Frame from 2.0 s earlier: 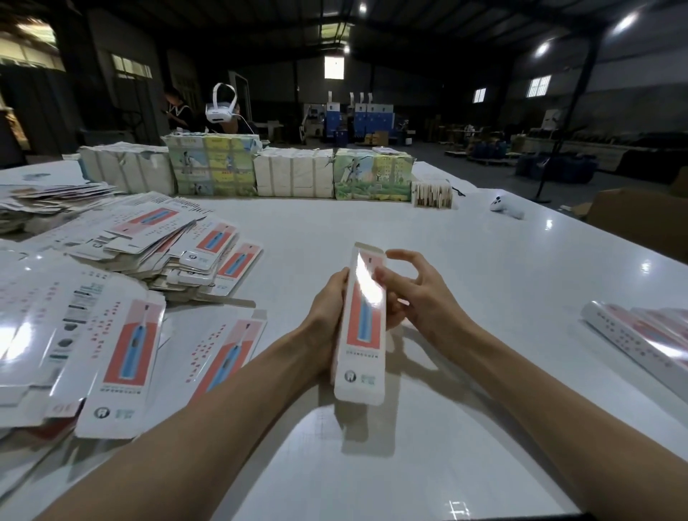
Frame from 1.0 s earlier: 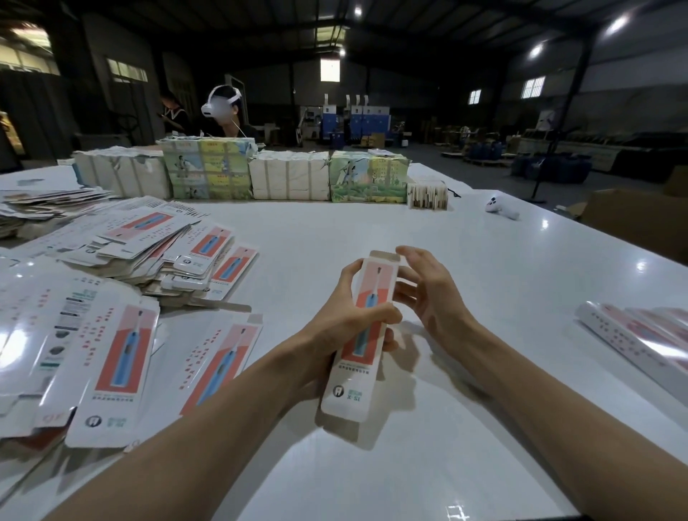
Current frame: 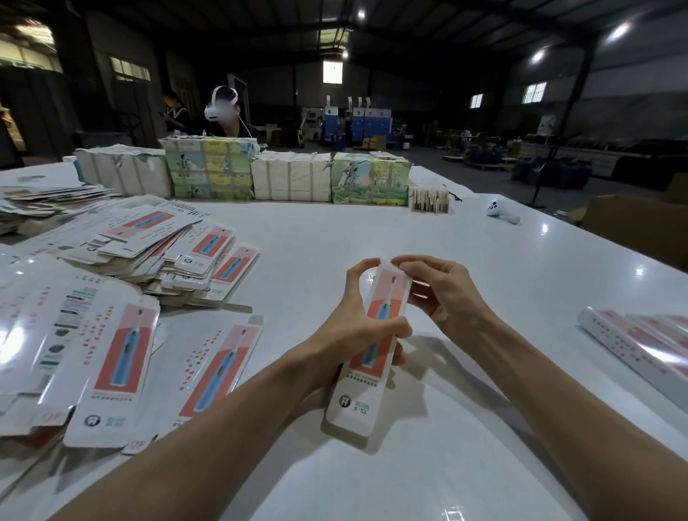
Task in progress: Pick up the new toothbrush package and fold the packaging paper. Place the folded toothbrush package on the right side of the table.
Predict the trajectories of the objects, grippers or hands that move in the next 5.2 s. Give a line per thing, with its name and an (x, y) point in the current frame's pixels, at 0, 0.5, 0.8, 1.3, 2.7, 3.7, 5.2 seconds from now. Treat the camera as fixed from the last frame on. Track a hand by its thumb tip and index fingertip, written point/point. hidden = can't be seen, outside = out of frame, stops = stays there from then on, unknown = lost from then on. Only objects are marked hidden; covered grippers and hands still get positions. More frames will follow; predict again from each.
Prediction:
white and pink toothbrush box: (372, 346) (361, 337) (354, 341) (366, 321) outside (627, 356) (627, 356)
white and pink toothbrush box: (208, 376) (208, 376) (208, 376) (208, 376) (208, 376) (202, 394) (365, 328)
left hand: (412, 328)/(381, 263) (399, 313)/(368, 260) (399, 316)/(369, 263) (358, 273)/(369, 283) (399, 324)/(423, 329) (253, 369)/(195, 350) (370, 263)/(395, 303)
right hand: (404, 265)/(393, 265) (391, 270)/(384, 261) (389, 274)/(383, 270) (377, 281)/(377, 276) (552, 327)/(560, 309) (374, 292)/(359, 286) (391, 251)/(376, 263)

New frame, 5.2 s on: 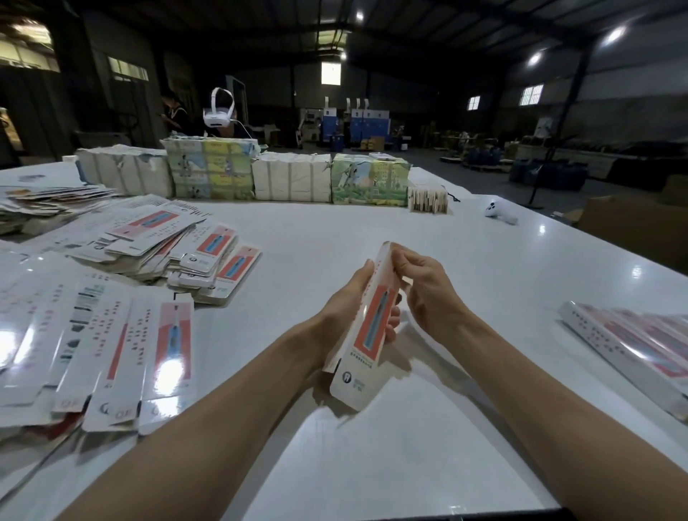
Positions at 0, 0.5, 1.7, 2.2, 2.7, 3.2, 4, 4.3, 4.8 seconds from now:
white and pink toothbrush box: (368, 324) (355, 314) (363, 331) (362, 335) (364, 336) (357, 332) (351, 295) (376, 293) (570, 338)
left hand: (372, 261)/(396, 301) (347, 266)/(372, 287) (400, 313)/(372, 262) (400, 316)/(375, 264) (402, 320)/(373, 254) (394, 306)/(366, 257) (339, 251)/(366, 273) (362, 254)/(383, 274) (407, 333)/(412, 331)
right hand: (393, 250)/(378, 261) (371, 258)/(377, 254) (399, 255)/(394, 251) (394, 250)/(379, 256) (395, 257)/(383, 260) (382, 262)/(376, 260) (344, 292)/(356, 291) (363, 302)/(375, 280) (541, 343)/(551, 314)

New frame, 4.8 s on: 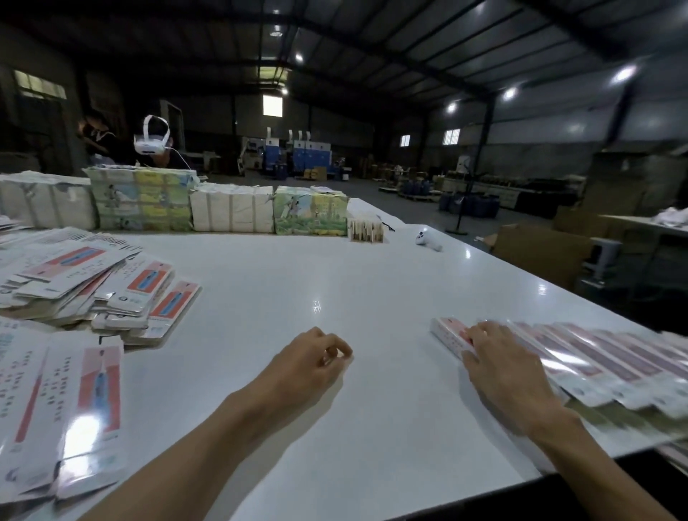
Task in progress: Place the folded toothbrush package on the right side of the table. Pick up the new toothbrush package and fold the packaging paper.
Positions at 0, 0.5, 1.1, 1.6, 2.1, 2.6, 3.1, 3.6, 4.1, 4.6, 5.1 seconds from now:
white and pink toothbrush box: (473, 349) (535, 369) hidden hidden (483, 341) stops
white and pink toothbrush box: (88, 403) (88, 403) (88, 403) (90, 420) (58, 411) (297, 346) (311, 356) (307, 356) (294, 347) (306, 342) (309, 362)
left hand: (346, 357)/(351, 355) (343, 357)/(352, 354) (323, 342)/(331, 345) (158, 366)/(92, 340) (108, 383)/(62, 325) (312, 316)/(309, 314) (317, 304)/(319, 320) (305, 293)/(329, 321) (294, 299)/(315, 319) (304, 286)/(309, 277) (340, 337)/(305, 295)
right hand: (458, 355)/(465, 329) (476, 353)/(483, 330) (342, 313)/(334, 314) (341, 316)/(330, 317) (338, 315)/(329, 315) (342, 304)/(331, 303) (319, 305)/(311, 295) (331, 291)/(319, 303) (313, 301)/(319, 286) (324, 295)/(322, 279) (320, 301)/(316, 298)

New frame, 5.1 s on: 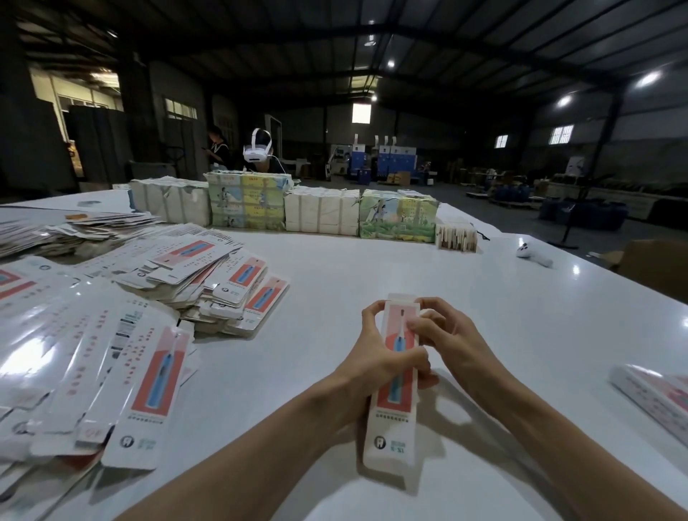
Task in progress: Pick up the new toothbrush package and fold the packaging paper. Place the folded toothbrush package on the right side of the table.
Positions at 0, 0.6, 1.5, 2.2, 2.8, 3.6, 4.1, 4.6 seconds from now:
white and pink toothbrush box: (394, 381) (399, 386) (401, 395) (397, 389) (394, 390) (392, 358) (542, 361) outside
left hand: (431, 359)/(393, 305) (439, 363)/(406, 306) (444, 373)/(415, 309) (436, 358)/(406, 301) (433, 364)/(400, 304) (383, 299)/(399, 319) (441, 383)/(457, 387) (441, 394)/(462, 401)
right hand: (410, 315)/(406, 310) (437, 301)/(425, 300) (430, 306)/(418, 307) (419, 310)/(412, 301) (419, 313)/(412, 316) (385, 336)/(395, 336) (510, 357)/(523, 331) (642, 428)/(667, 400)

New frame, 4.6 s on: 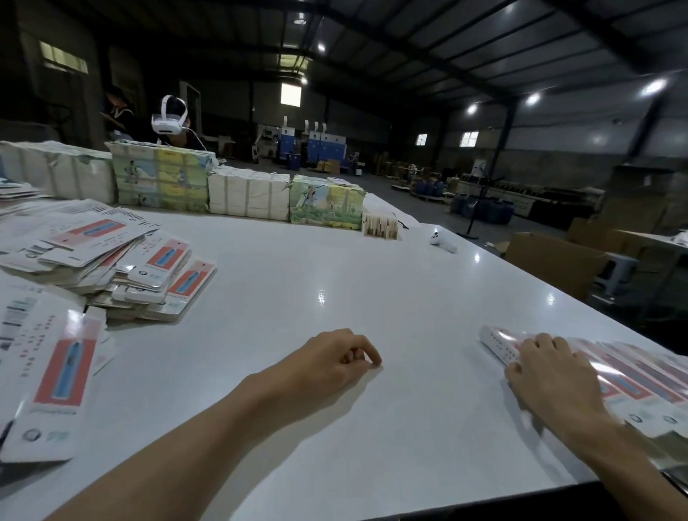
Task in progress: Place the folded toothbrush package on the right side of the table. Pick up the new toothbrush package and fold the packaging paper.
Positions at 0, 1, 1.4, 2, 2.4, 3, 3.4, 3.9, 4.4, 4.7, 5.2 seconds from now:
white and pink toothbrush box: (527, 365) hidden hidden (511, 348) stops
white and pink toothbrush box: (163, 257) (163, 257) (166, 265) (219, 237) (331, 306) (340, 334) (338, 335) (321, 323) (335, 332) (334, 339) (329, 347)
left hand: (363, 359)/(380, 362) (231, 244)/(222, 245) (180, 268)/(136, 241) (215, 235)/(202, 234) (331, 305)/(327, 298) (342, 297)/(348, 315) (328, 289)/(351, 316) (311, 281)/(337, 310) (320, 282)/(324, 271) (361, 325)/(323, 279) (359, 336)/(332, 286)
right hand: (506, 370)/(522, 349) (363, 302)/(356, 306) (363, 300)/(355, 305) (363, 305)/(354, 306) (367, 299)/(355, 302) (348, 290)/(343, 286) (352, 282)/(349, 289) (342, 285)/(347, 268) (350, 285)/(342, 272) (343, 288)/(338, 277) (362, 277)/(352, 281)

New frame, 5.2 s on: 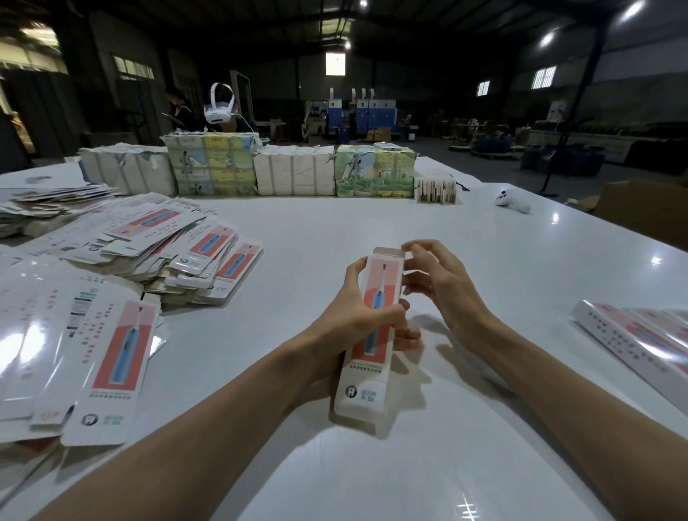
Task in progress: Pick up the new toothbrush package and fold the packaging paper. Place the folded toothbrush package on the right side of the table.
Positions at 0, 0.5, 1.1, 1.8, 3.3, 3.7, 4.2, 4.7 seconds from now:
white and pink toothbrush box: (371, 333) (373, 337) (376, 340) (374, 342) (382, 316) (372, 313) (536, 331) (625, 352)
left hand: (410, 317)/(377, 261) (413, 319)/(384, 262) (414, 326)/(388, 249) (413, 323)/(395, 253) (364, 269)/(375, 275) (352, 259)/(383, 273) (414, 318)/(429, 320) (413, 329)/(431, 333)
right hand: (411, 249)/(400, 254) (410, 244)/(392, 254) (409, 260)/(397, 261) (413, 263)/(397, 263) (388, 265)/(386, 265) (362, 285)/(362, 288) (516, 339)/(523, 305) (606, 354)/(621, 319)

